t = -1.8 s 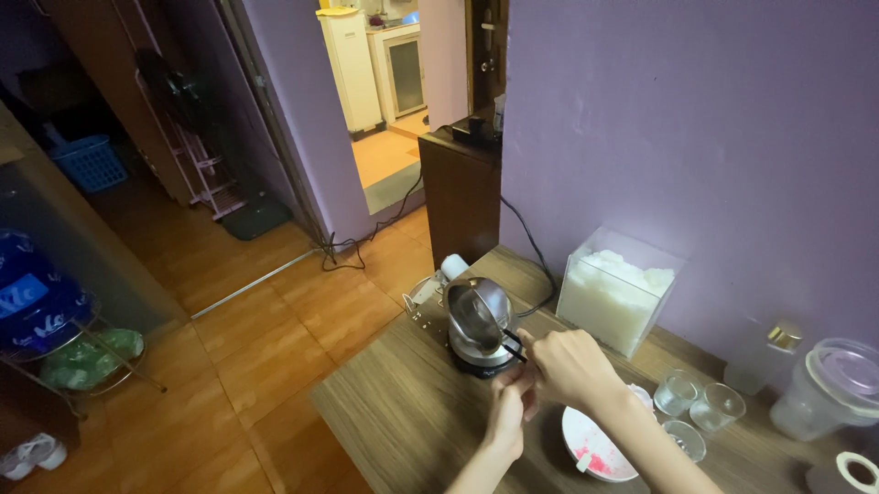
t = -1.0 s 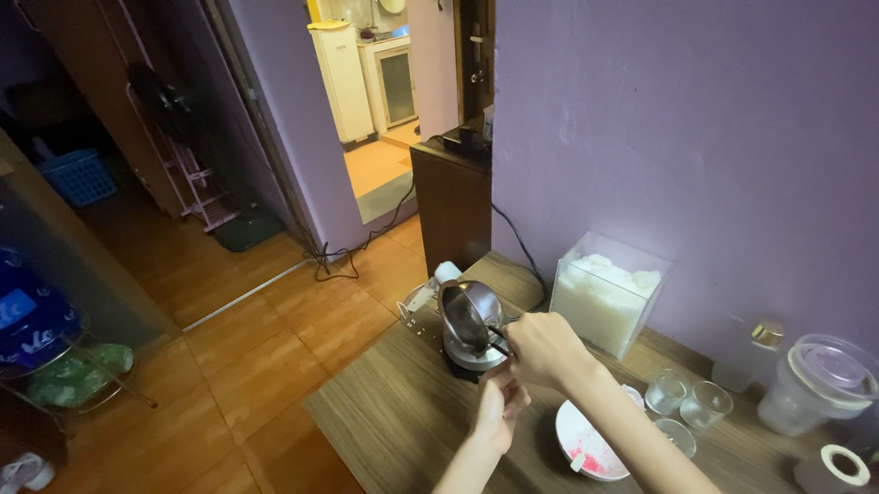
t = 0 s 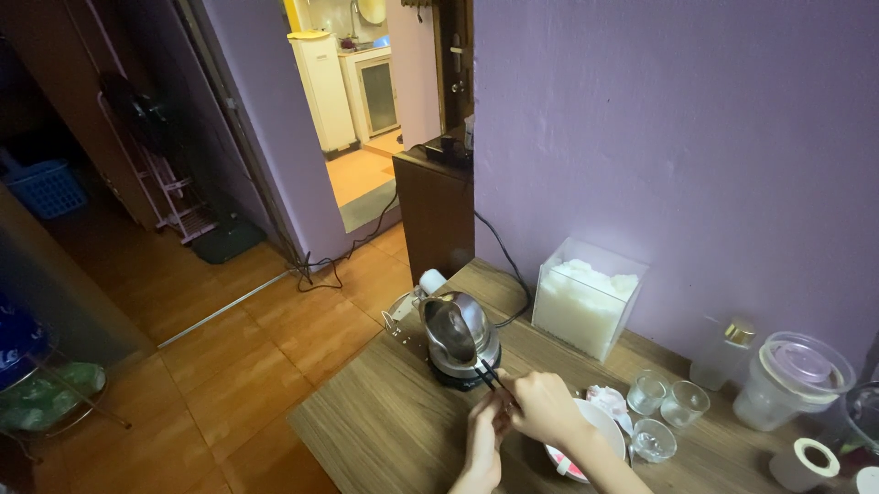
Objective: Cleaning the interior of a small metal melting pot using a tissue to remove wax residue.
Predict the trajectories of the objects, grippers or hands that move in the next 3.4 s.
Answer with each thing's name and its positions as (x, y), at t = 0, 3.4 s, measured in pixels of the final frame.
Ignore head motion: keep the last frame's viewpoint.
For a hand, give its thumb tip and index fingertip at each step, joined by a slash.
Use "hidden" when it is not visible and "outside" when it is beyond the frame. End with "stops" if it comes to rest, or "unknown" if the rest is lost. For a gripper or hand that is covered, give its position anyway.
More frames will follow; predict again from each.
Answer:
right hand: (510, 397)/(508, 394) outside

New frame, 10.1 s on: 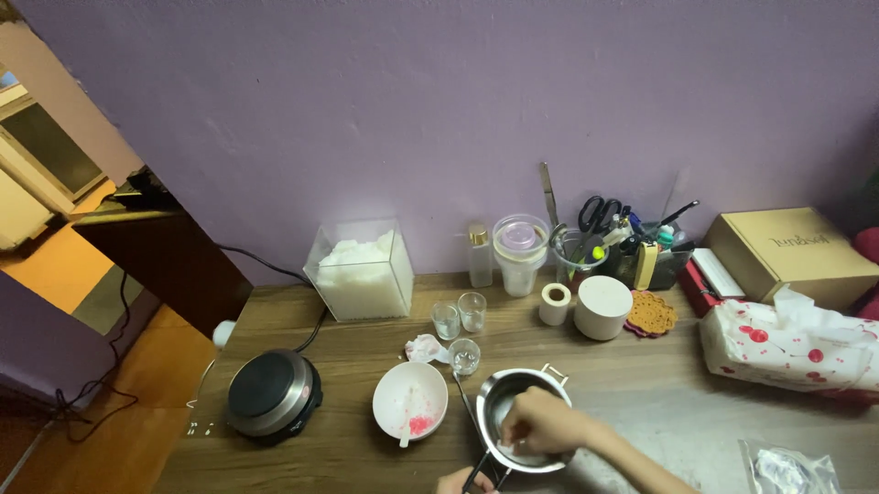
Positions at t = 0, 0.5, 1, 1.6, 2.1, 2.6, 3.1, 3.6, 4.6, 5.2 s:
small steel melting pot: (522, 420) (503, 379) (499, 377) (490, 396) (483, 388) (512, 391) (509, 384) (544, 410) (510, 391) (482, 386)
white wiping tissue: (505, 445) (592, 366) (561, 382) (616, 359) (565, 428) (567, 427) (569, 426) (568, 359) hidden (506, 410)
left hand: (497, 493)/(491, 492) (491, 472)/(495, 446) (493, 470)/(493, 442) (475, 459)/(500, 483) (484, 470)/(498, 471) (500, 468)/(514, 457) (494, 449)/(474, 424) (500, 449)/(491, 449) (485, 441)/(492, 451) (475, 439)/(488, 449)
right hand: (513, 447)/(508, 450) (591, 357)/(589, 355) (549, 382)/(539, 366) (610, 365)/(603, 354) (569, 431)/(551, 416) (536, 393)/(519, 383) (561, 416)/(534, 397) (575, 377)/(564, 362) (537, 463)/(507, 456) (543, 424)/(512, 409)

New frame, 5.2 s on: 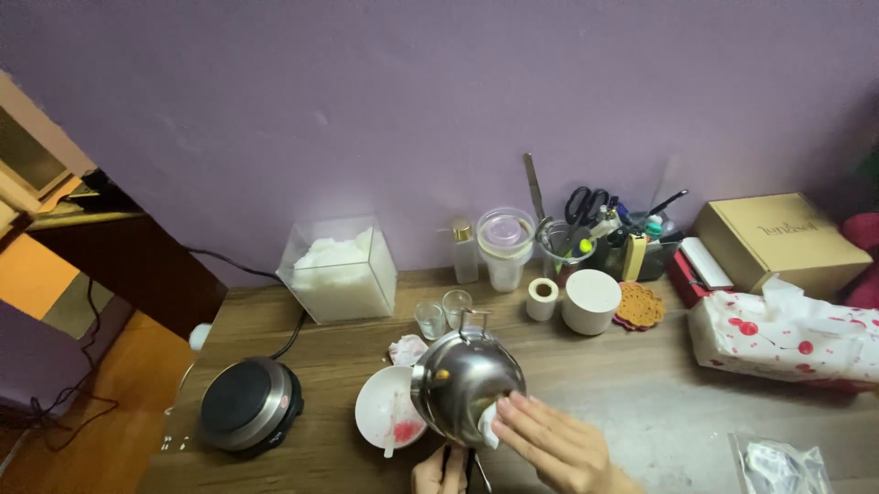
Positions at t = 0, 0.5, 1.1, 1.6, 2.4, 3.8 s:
small steel melting pot: (468, 387) (498, 395) (514, 406) (521, 387) (522, 402) (513, 401)
white wiping tissue: (490, 424) (479, 421) (514, 359) (506, 417) (610, 399) (542, 447)
left hand: (461, 443)/(476, 452) (468, 449)/(476, 461) (472, 447)/(472, 434) (479, 449)/(470, 431) (465, 434)/(462, 420) (449, 441)/(452, 418)
right hand: (529, 438)/(497, 423) (504, 439)/(487, 432) (544, 391)/(512, 358) (516, 437)/(503, 425) (629, 422)/(607, 415) (540, 453)/(516, 420)

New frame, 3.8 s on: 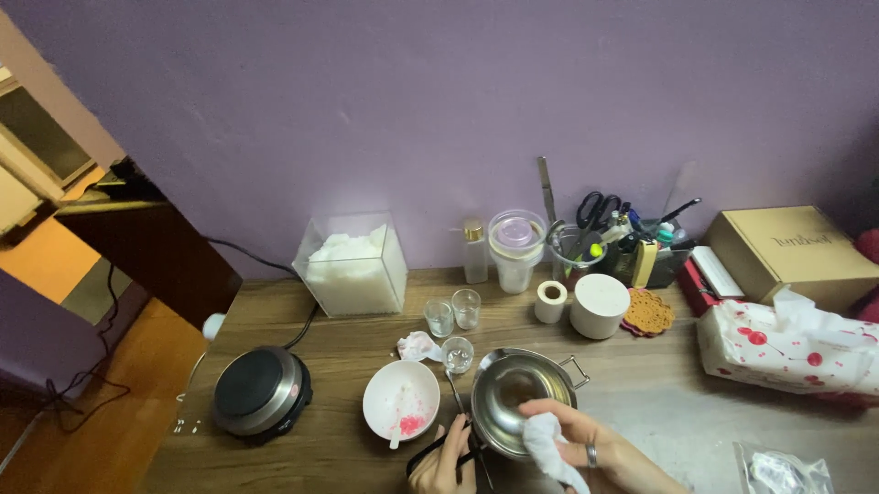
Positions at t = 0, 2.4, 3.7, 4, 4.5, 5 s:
small steel melting pot: (522, 402) (519, 421) (307, 439) (296, 453) (264, 491) (264, 491)
white wiping tissue: (549, 449) hidden hidden (541, 423) (548, 409) (542, 433)
left hand: (457, 439)/(461, 417) (467, 481)/(461, 446) outside/(345, 482) unknown
right hand: (548, 454)/(524, 421) (557, 427)/(559, 393) unknown

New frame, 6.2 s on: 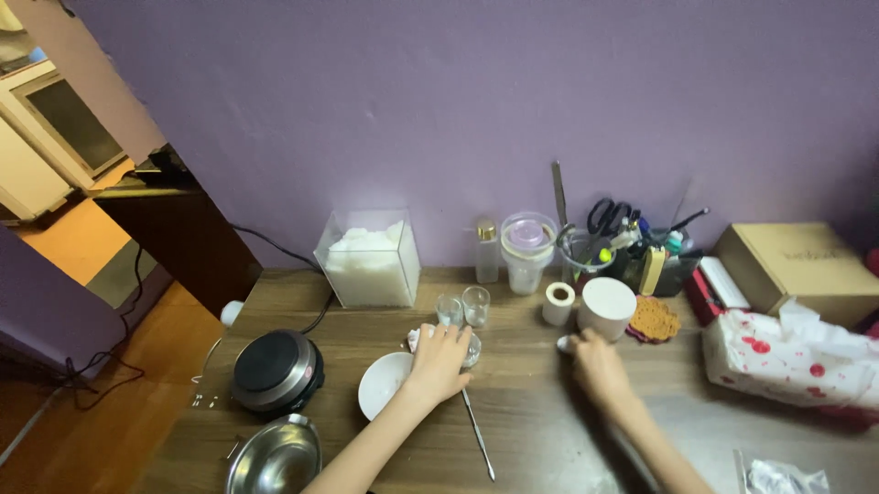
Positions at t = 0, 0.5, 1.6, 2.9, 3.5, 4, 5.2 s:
white wiping tissue: (566, 343) (524, 344) (529, 393) (577, 440) (442, 381) (403, 377) (414, 363)
long metal stirring spoon: (477, 428) (477, 428) (477, 428) (533, 406) (397, 391) (382, 401) (377, 395)
small clear glass cup: (468, 350) (473, 352) (495, 342) stops
left hand: (471, 376)/(468, 326) (477, 363)/(472, 339) (502, 363)/(504, 317) (489, 399)/(506, 398) (368, 417)/(374, 413) (368, 425)/(369, 419) (364, 424)/(368, 414)
right hand: (584, 359)/(572, 350) (546, 357)/(520, 342) (553, 419)/(544, 403) (569, 430)/(562, 424) (439, 387)/(427, 359) (402, 380)/(390, 375) (402, 370)/(408, 376)

